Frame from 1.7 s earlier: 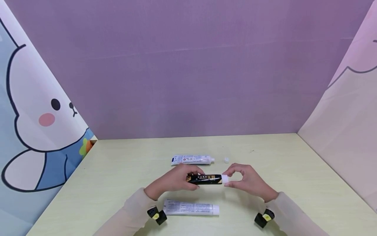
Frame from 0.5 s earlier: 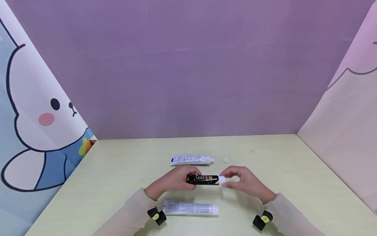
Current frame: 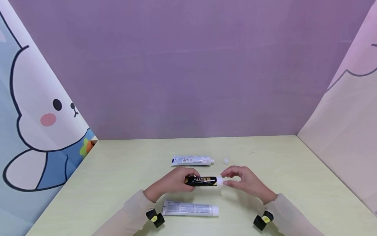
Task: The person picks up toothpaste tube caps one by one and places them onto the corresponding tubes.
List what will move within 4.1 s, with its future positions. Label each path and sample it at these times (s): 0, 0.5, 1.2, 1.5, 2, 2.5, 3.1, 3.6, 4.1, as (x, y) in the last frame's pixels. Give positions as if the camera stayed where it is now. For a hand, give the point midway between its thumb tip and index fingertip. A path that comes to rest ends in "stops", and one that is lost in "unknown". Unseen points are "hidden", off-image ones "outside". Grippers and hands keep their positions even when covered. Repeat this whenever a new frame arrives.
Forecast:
black toothpaste tube: (197, 181) (195, 183) (194, 185) (193, 185) (193, 188) stops
wide white toothpaste cap: (220, 181) (217, 183) (216, 186) (216, 186) (215, 189) stops
left hand: (195, 185) (193, 186) (192, 189) (192, 188) (191, 191) stops
right hand: (222, 180) (226, 174) (230, 163) (228, 160) (227, 159) (227, 160) stops

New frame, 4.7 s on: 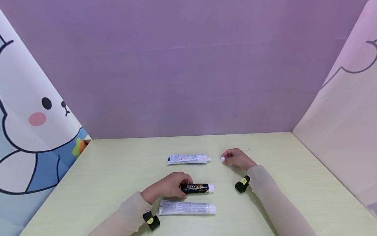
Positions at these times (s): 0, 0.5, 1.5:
left hand: (188, 192) (188, 192) (187, 171)

